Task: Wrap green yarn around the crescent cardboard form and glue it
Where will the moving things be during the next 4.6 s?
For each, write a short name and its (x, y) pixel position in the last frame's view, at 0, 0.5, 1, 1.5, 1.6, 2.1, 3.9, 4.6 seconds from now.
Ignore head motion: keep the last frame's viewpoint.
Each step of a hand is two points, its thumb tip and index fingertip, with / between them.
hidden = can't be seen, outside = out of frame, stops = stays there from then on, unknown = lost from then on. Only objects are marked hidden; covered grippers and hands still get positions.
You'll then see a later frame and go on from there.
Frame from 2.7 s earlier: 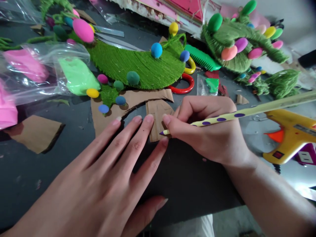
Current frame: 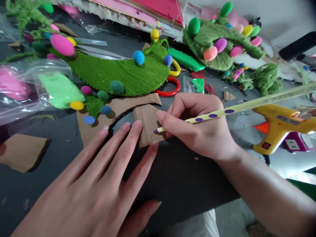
pale yellow pencil with purple spots: (230, 111) (226, 115) (222, 117) (221, 118) (222, 116) (223, 115) (228, 110) (232, 100)
right hand: (153, 119)/(174, 129) (154, 123)/(177, 135) (151, 130)/(168, 137) (155, 126)/(172, 137) (156, 122)/(173, 134) (156, 123)/(173, 134) (162, 114)/(179, 127) (166, 96)/(178, 114)

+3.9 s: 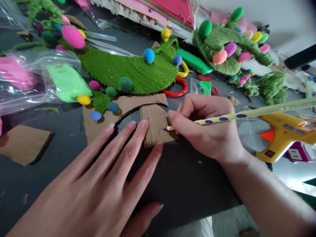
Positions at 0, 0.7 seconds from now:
pale yellow pencil with purple spots: (241, 115) (245, 105)
right hand: (169, 114)/(187, 129) (175, 97)/(187, 115)

